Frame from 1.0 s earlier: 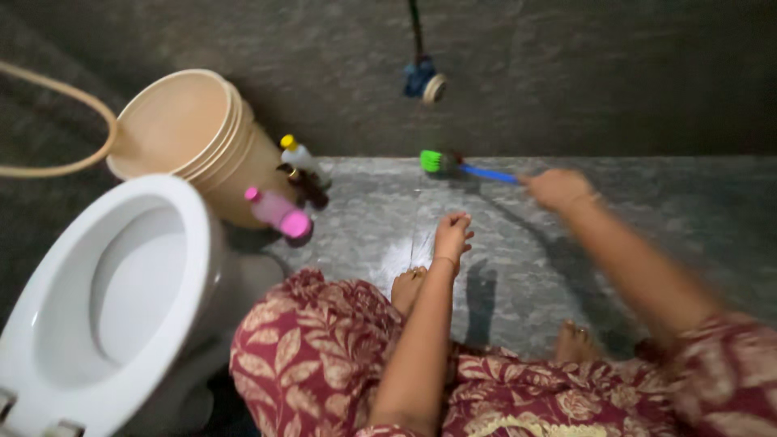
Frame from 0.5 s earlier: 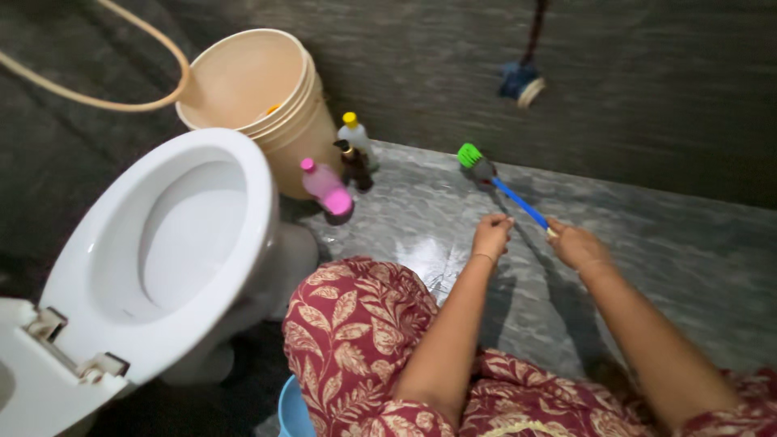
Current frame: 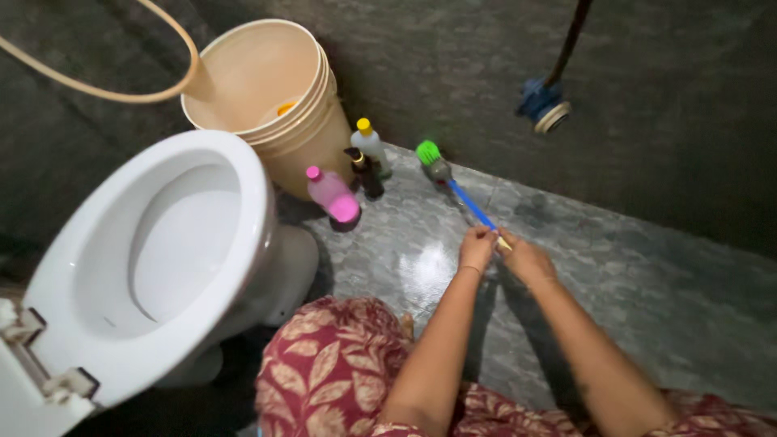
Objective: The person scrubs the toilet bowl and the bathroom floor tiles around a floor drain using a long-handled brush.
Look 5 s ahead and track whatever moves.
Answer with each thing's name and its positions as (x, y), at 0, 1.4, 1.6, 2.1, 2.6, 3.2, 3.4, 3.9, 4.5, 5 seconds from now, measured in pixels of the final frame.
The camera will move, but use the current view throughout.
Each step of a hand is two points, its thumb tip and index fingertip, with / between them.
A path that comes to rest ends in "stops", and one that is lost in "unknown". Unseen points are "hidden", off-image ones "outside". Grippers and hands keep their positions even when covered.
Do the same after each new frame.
long blue-handled scrub brush: (463, 195) (426, 209) (432, 215) (485, 230) (506, 234) (563, 240) (659, 215) outside outside (578, 254)
light blue plastic mug: outside outside (291, 422) (412, 240) (546, 306) (742, 57) (630, 101) (488, 218) (471, 232) (471, 232)
left hand: (494, 230)/(489, 229) (318, 338)/(292, 340) (324, 373)/(321, 374) (425, 256)/(428, 243) (518, 286)/(537, 271) (675, 98)/(690, 84) (606, 127)/(613, 116) (495, 236)/(495, 228) (546, 257)/(534, 229) (590, 271)/(574, 257)
right hand: (500, 246)/(502, 228) (426, 249)/(413, 234) (437, 258)/(435, 231) (522, 273)/(515, 256) (559, 292)/(549, 275) (615, 284)/(604, 270) (709, 277)/(708, 258) outside outside (622, 345)/(618, 322)

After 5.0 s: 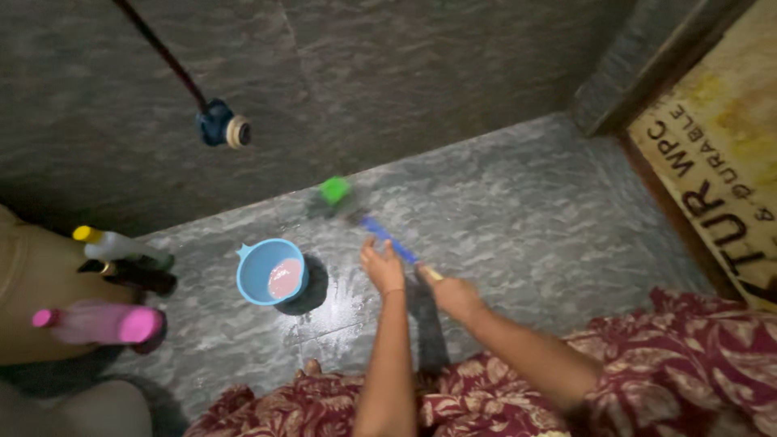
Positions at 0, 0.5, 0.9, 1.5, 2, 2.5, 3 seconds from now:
long blue-handled scrub brush: (378, 232) (598, 193) (464, 262) (392, 238) (571, 176) (338, 252) (587, 169)
left hand: (390, 243)/(374, 237) (426, 241)/(417, 235) (439, 224)/(430, 221) (422, 238)/(413, 236) (422, 246)/(414, 240) (396, 243)/(370, 249) (439, 240)/(433, 235)
right hand: (443, 286)/(433, 268) (587, 238)/(594, 227) (533, 316)/(530, 304) (456, 307)/(460, 313) (571, 225)/(574, 225) (420, 288)/(420, 289) (573, 213)/(583, 198)

